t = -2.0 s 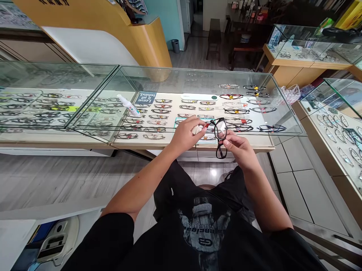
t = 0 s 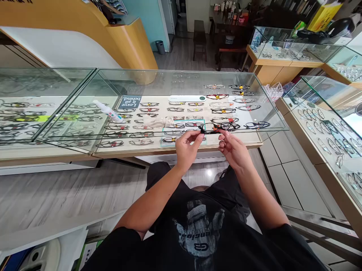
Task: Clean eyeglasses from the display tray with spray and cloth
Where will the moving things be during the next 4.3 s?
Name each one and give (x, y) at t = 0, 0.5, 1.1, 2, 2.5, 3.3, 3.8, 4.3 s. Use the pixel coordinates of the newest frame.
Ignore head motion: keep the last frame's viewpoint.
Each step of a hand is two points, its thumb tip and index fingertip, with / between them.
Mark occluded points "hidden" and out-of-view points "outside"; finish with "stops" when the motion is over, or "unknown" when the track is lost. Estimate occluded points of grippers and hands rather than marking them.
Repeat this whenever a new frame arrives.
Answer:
black eyeglasses with red tag: (213, 131) (221, 136) (249, 112) (249, 114) stops
thin dark eyeglasses with blue temples: (257, 125) (257, 125) (257, 125) (257, 125) (255, 124) (191, 159) (193, 159) (196, 155)
left hand: (204, 135)/(201, 134) (214, 140)/(209, 140) (211, 142)/(212, 137) (199, 147)/(200, 146) (199, 148)/(201, 148) (191, 159)/(194, 161) (192, 157)/(194, 159) (191, 154)/(193, 155)
right hand: (225, 132)/(220, 132) (230, 136)/(226, 135) (255, 111)/(253, 110) (260, 120)/(257, 119) (260, 124)/(257, 123) (198, 159)/(190, 160) (197, 158)/(199, 160) (199, 156)/(202, 157)

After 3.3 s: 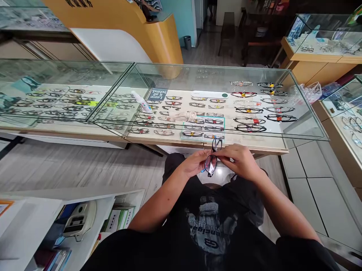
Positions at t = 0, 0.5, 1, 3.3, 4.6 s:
thin dark eyeglasses with blue temples: (214, 156) (215, 156) (218, 152) (231, 160) (220, 160)
small white spray bottle: (142, 102) (142, 102) (142, 102) hidden (207, 148)
right hand: (219, 157)/(210, 156) (217, 156)/(218, 158) (219, 154)/(221, 155) (233, 159)/(234, 158) (221, 158)/(222, 162)

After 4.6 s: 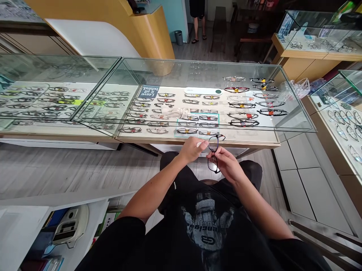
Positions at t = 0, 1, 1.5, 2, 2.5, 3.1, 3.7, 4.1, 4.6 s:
thin dark eyeglasses with blue temples: (214, 154) (219, 147) (214, 152) (216, 147) (216, 144) (222, 146) stops
small white spray bottle: (201, 145) (198, 143) (204, 140) (202, 146) (201, 147) (126, 94) (132, 98) stops
cream cleaning cloth: (176, 111) (176, 111) (176, 111) (176, 111) (176, 111) (176, 111) (176, 111) (176, 111) (167, 115)
left hand: (208, 141)/(198, 152) (209, 148)/(200, 144) (215, 147)/(201, 133) (215, 153)/(201, 140) (213, 157)/(199, 141) (137, 96)/(127, 95) (141, 102)/(130, 97) (163, 116)/(167, 109) (163, 108)/(161, 116)
right hand: (215, 153)/(217, 157) (222, 146)/(223, 150) (217, 151)/(218, 156) (220, 146)/(217, 149) (221, 144)/(219, 147) (225, 146)/(225, 148) stops

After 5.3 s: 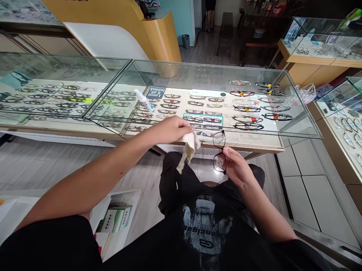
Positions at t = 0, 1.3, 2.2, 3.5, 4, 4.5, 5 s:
cream cleaning cloth: (189, 148) (214, 142) stops
left hand: (196, 131)/(182, 136) (221, 144)/(216, 142) (220, 139)/(217, 146) (219, 137)/(217, 143) (224, 143)/(218, 145) (220, 141)/(216, 145) (220, 134)/(217, 145)
right hand: (224, 150)/(224, 153) (221, 152)/(222, 158) (218, 150)/(214, 155) (222, 149)/(218, 154) (219, 151)/(216, 155) (224, 149)/(220, 152) (218, 151)/(213, 155)

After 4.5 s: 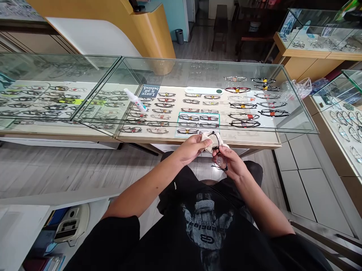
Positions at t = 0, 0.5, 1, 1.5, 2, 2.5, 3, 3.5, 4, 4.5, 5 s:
left hand: (216, 141)/(212, 144) (215, 133)/(213, 144) (219, 146)/(213, 145) (215, 140)/(212, 143) (213, 135)/(210, 145) (218, 136)/(214, 144) (218, 147)/(214, 144) (215, 142)/(213, 144) (215, 134)/(215, 143) (219, 137)/(217, 142) (206, 138)/(206, 145)
right hand: (220, 148)/(217, 152) (214, 151)/(210, 155) (215, 149)/(212, 153) (218, 149)/(215, 152) (216, 150)/(213, 154) (215, 150)/(212, 155) (218, 149)/(214, 153) (219, 147)/(215, 152) (218, 148)/(214, 153) (215, 150)/(211, 154) (226, 150)/(222, 155)

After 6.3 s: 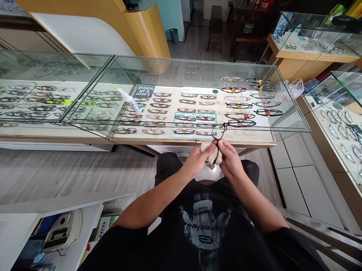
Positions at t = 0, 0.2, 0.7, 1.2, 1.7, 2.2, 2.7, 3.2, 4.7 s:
thin dark eyeglasses with blue temples: (218, 142) (220, 141) (219, 140) (219, 139) (224, 138) (220, 140) (220, 138) (224, 137) (224, 138)
left hand: (217, 145)/(217, 151) (220, 151)/(221, 149) (218, 144)/(219, 147) (223, 150)/(218, 148) (221, 149)/(222, 146) (220, 148)/(219, 145) (222, 147)/(220, 148) (220, 144)/(220, 142) (218, 147)/(219, 147)
right hand: (219, 142)/(218, 146) (222, 140)/(220, 142) (222, 140)/(221, 144) (222, 139)/(221, 143) (227, 138)/(224, 141) (221, 141)/(220, 144) (222, 139)/(222, 142) stops

